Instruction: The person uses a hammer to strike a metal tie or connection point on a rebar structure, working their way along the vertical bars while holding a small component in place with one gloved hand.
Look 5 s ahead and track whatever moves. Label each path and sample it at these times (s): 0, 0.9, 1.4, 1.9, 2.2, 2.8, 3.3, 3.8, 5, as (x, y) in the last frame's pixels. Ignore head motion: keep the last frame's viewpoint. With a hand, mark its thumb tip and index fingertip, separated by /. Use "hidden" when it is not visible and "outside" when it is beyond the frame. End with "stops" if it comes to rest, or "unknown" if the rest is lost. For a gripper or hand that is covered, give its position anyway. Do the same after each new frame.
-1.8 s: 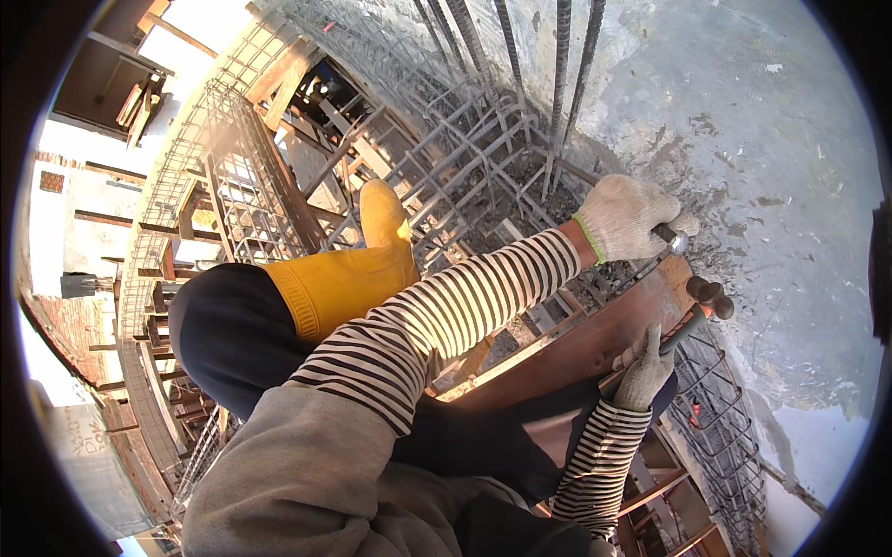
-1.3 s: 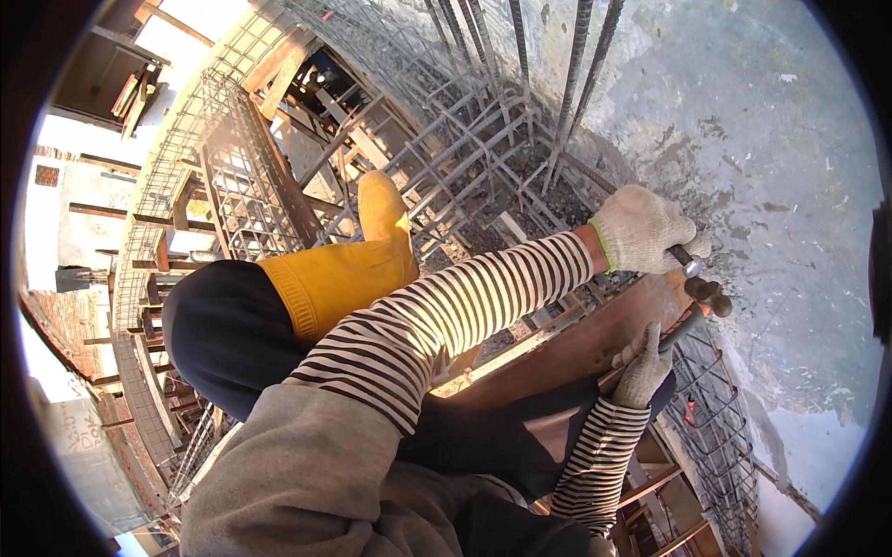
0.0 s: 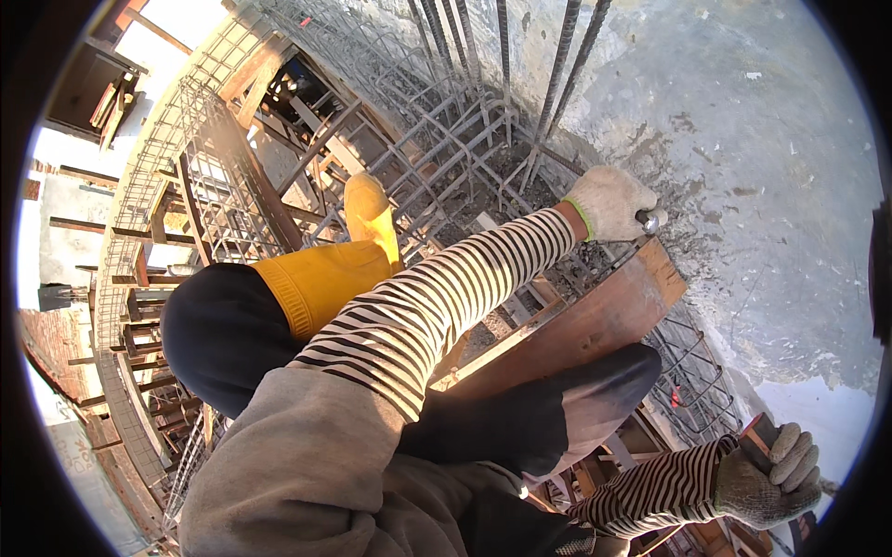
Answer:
hammer with orange and black handle: (797, 518) (696, 315) (631, 308) (624, 304) (822, 402) (793, 363) (634, 359) (637, 345) (639, 348)
steel chisel: (645, 217) (613, 213) (610, 213) (612, 207) (620, 213) (620, 211) (621, 174) (615, 181) (567, 288)
left hand: (658, 218)/(630, 215) (626, 204)/(602, 198) (619, 209)/(602, 203) (618, 210)/(608, 196) (619, 228)/(611, 197) (614, 226)/(608, 195) (650, 174)/(610, 185) (649, 193)/(613, 202) (590, 291)/(558, 282)
right hand: (797, 448)/(773, 448) (668, 335)/(655, 353) (595, 318)/(592, 341) (617, 317)/(605, 334) (780, 412)/(742, 373) (748, 364)/(706, 354) (632, 372)/(605, 389) (638, 352)/(613, 370) (623, 351)/(610, 370)

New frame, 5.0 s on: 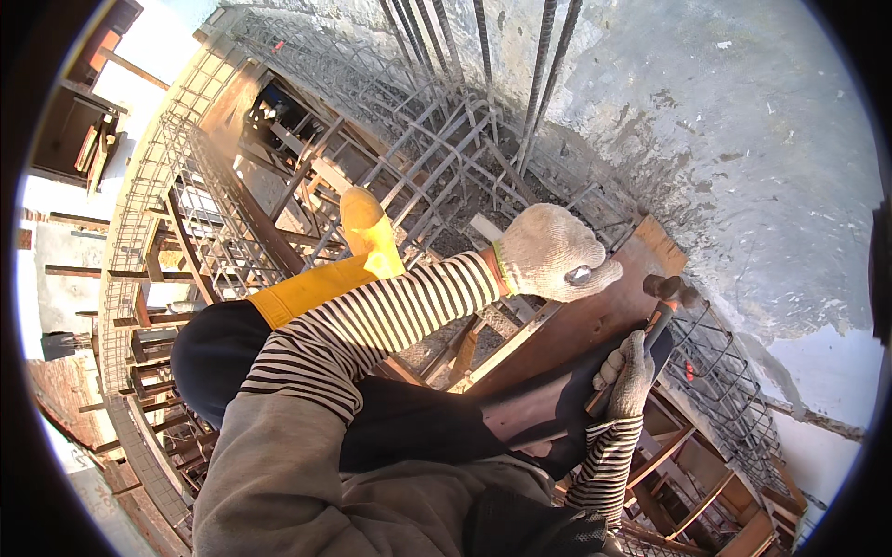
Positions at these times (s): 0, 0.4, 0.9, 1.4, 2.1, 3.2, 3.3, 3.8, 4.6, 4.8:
hammer with orange and black handle: (654, 326) (662, 350) (702, 481) (710, 421) (590, 277) (603, 272) (686, 292) (623, 279) (789, 458) (577, 272)
steel chisel: (578, 274) (563, 274) (589, 210) (574, 197) (572, 202) (570, 186) (574, 185) (564, 190) stops
left hand: (601, 274)/(568, 269) (587, 261)/(559, 259) (611, 199)/(580, 204) (600, 186)/(566, 194) (590, 205)/(558, 207) (580, 185)/(567, 181) (583, 183)/(561, 181) (582, 185)/(557, 185) (587, 190)/(566, 187) (583, 194)/(561, 188)
right hand: (639, 331)/(628, 352) (625, 357)/(623, 361) (675, 404)/(653, 408) (671, 353)/(650, 370) (567, 290)/(566, 310) (570, 273)/(568, 294) (651, 300)/(641, 323) (597, 283)/(594, 300) (788, 380)/(756, 394) (570, 284)/(566, 294)

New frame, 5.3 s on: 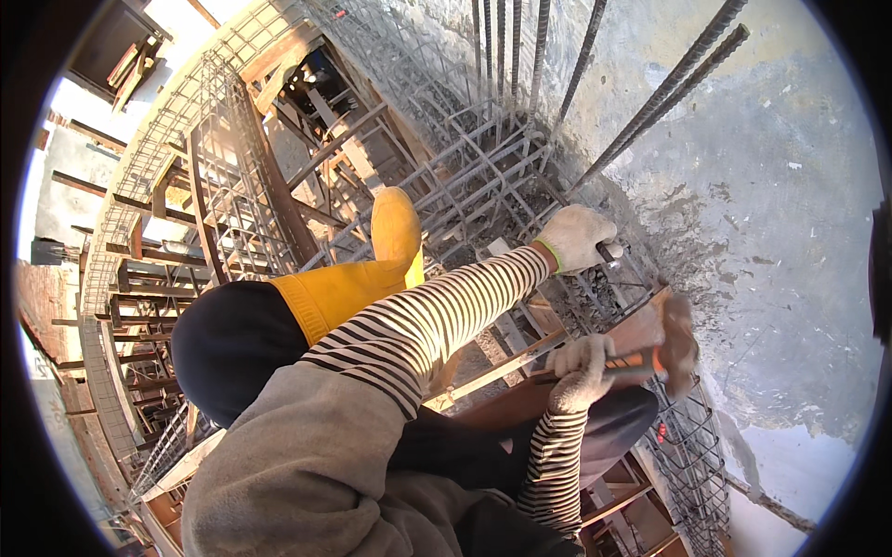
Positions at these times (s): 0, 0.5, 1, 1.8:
hammer with orange and black handle: (629, 362) (638, 384) (616, 366) (712, 409)
steel chisel: (604, 252) (604, 265) (593, 253) (627, 210)
left hand: (607, 254)/(592, 246) (608, 266)/(596, 251) (618, 255)/(592, 244) (635, 215)/(616, 209)
right hand: (604, 347)/(592, 360) (601, 349)/(596, 359) (581, 360)/(577, 377) (693, 418)/(688, 381)

